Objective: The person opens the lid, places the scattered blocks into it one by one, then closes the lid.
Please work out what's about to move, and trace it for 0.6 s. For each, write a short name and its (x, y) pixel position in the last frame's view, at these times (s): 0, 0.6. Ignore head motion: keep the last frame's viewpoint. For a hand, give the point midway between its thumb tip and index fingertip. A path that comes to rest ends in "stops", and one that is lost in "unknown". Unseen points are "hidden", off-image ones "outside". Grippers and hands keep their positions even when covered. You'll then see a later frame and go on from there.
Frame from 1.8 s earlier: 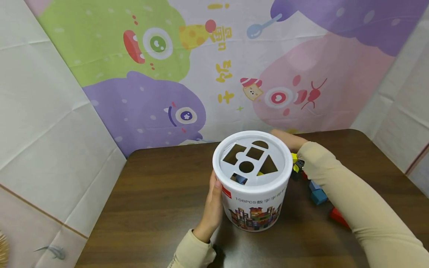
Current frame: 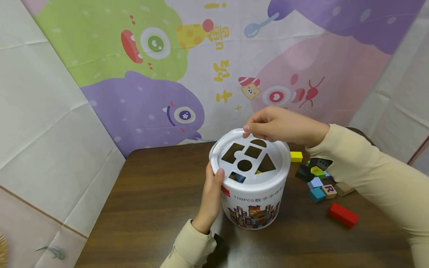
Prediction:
white toy block bucket: (251, 192) (238, 189)
white shape-sorter lid: (251, 159) (235, 156)
left hand: (217, 160) (204, 160)
right hand: (242, 135) (222, 127)

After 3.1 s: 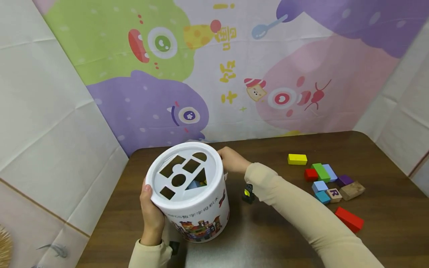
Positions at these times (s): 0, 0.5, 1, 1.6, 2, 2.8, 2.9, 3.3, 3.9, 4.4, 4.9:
white shape-sorter lid: (184, 173) (184, 173) (184, 173) (184, 174) (184, 173) (180, 167) (178, 163) (191, 127) (262, 110) (262, 144) (258, 162)
right hand: (210, 164) (212, 156) (206, 146) (200, 197) (201, 196) (190, 179) (190, 171) (216, 125) (287, 103) (283, 137) (276, 154)

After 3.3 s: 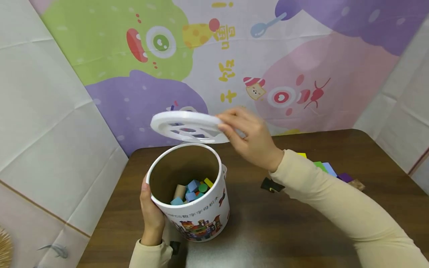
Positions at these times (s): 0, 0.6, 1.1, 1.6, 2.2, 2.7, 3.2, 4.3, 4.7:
white shape-sorter lid: (190, 127) (262, 109) (262, 143) (259, 161) (257, 164) stops
right hand: (215, 125) (286, 102) (282, 136) (276, 153) (275, 160) (275, 162) (275, 164) (282, 146) (284, 152)

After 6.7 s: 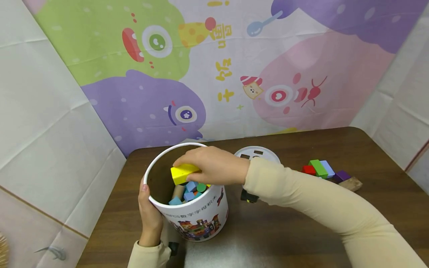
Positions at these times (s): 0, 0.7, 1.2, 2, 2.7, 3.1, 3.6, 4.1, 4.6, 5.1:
yellow rectangular block: (184, 173) (192, 199) hidden hidden hidden hidden hidden hidden hidden hidden
small red cube block: (309, 170) (309, 170) (309, 170) (309, 170) (307, 170) (301, 160) (278, 150) (238, 144) (195, 174) (195, 197)
right hand: (182, 170) (182, 180) (195, 170) (284, 152) (298, 169) (290, 159) (269, 147) (230, 144) (190, 173) (187, 177)

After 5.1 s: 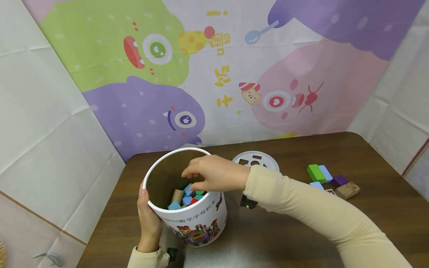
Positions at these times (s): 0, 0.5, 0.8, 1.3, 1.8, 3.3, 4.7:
green rectangular block: (316, 173) (316, 173) (316, 173) (316, 173) (316, 173) (306, 159) (189, 177)
right hand: (187, 181) (201, 167) (240, 154) (291, 157) (303, 162) (297, 154) (185, 174)

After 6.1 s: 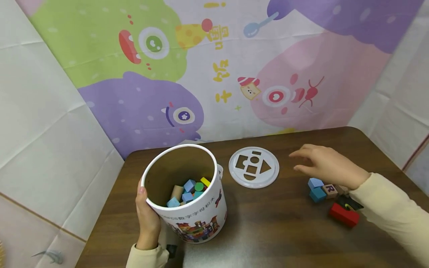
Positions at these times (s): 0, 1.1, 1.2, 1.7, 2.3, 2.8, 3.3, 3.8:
light blue cube block: (315, 183) (314, 183) (313, 182) (306, 167) (273, 149) (226, 152) (193, 173) (187, 180)
right hand: (286, 164) (304, 181) (304, 180) (297, 162) (264, 147) (219, 150) (189, 170) (183, 176)

